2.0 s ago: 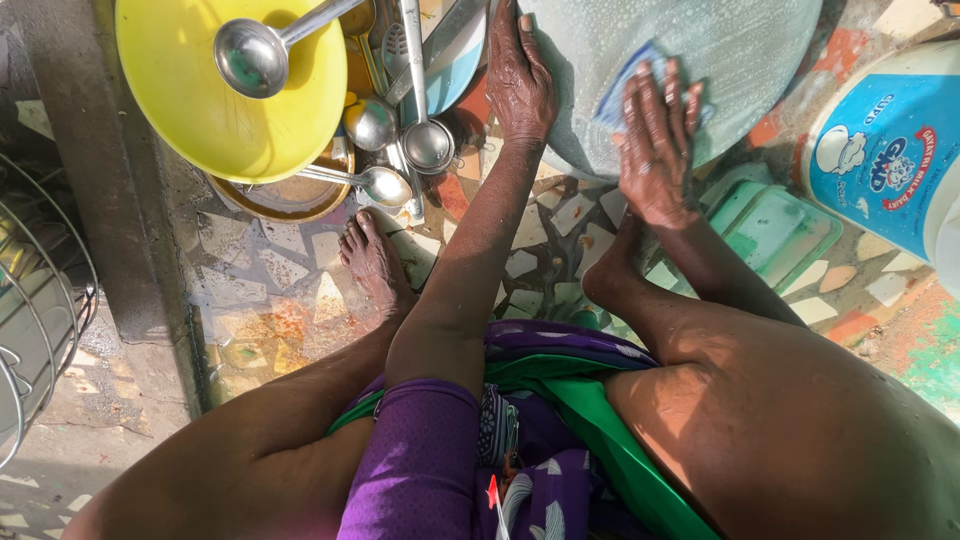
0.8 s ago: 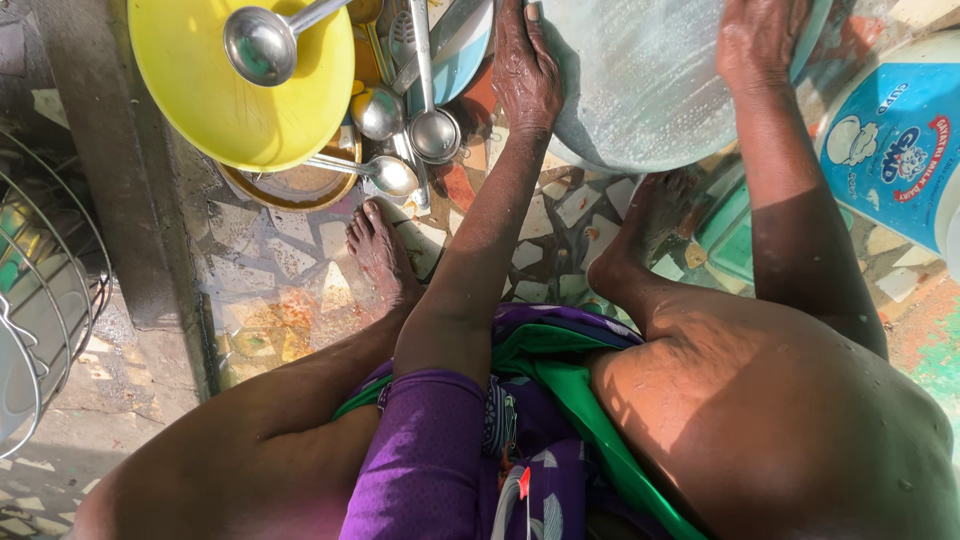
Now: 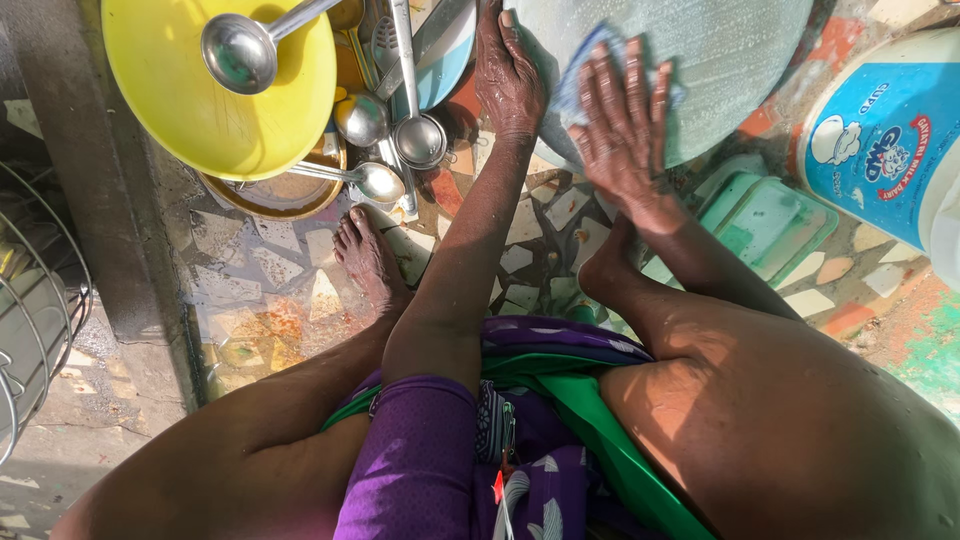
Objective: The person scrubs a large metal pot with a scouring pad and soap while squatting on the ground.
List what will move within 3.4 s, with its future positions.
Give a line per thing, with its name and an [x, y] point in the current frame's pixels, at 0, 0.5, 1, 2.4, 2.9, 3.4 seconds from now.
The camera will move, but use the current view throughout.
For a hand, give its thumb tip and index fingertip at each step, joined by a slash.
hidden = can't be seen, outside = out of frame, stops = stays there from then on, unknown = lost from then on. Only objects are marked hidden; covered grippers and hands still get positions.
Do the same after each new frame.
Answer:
blue scouring pad: [607, 78] [660, 78] [609, 128] [608, 68] [670, 49] [782, 12]
right hand: [575, 123]/[590, 63] [623, 126]/[661, 67] [584, 163]/[572, 129] [570, 112]/[583, 59] [640, 88]/[674, 30] [762, 37]/outside

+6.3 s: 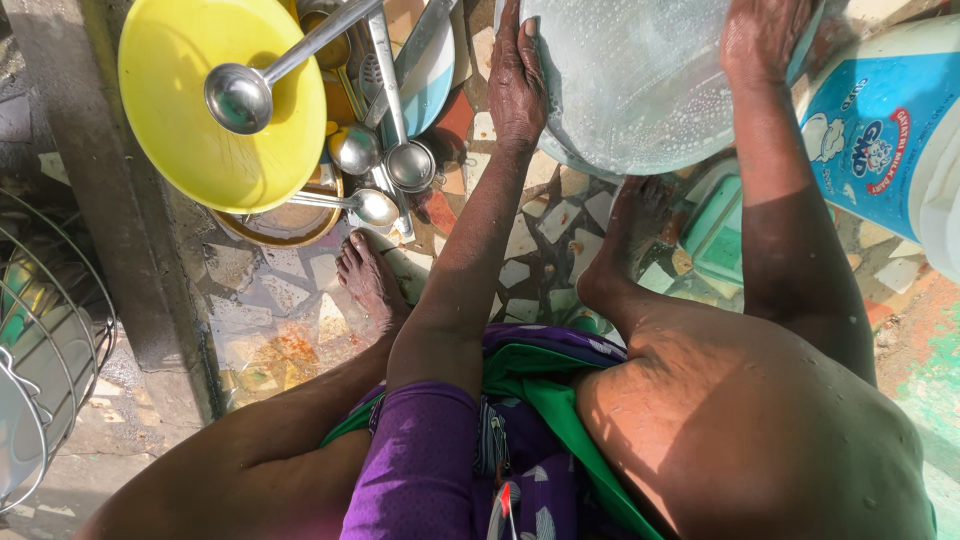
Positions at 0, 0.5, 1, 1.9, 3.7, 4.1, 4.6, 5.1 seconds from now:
left hand: [530, 35]/outside [527, 40]/[511, 2] [527, 41]/[508, 5] [529, 25]/[516, 3] [524, 42]/[507, 13] [498, 24]/[474, 14] [508, 17]/[478, 12] [492, 4]/[497, 10]

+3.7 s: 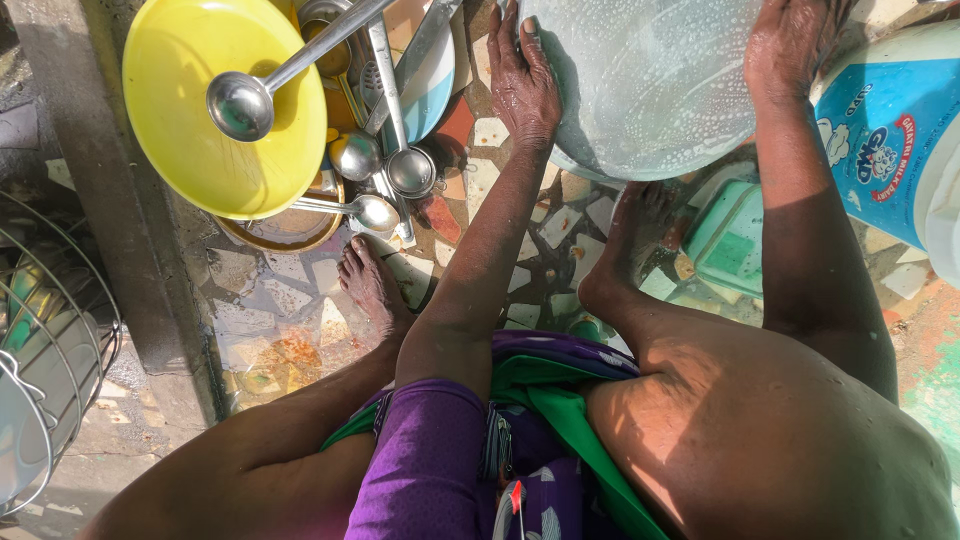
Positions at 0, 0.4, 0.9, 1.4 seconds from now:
left hand: [528, 33]/[510, 4] [501, 16]/[476, 6] [511, 9]/[481, 4] outside/[499, 2]
right hand: outside [820, 17]/outside [819, 11]/outside [840, 3]/outside

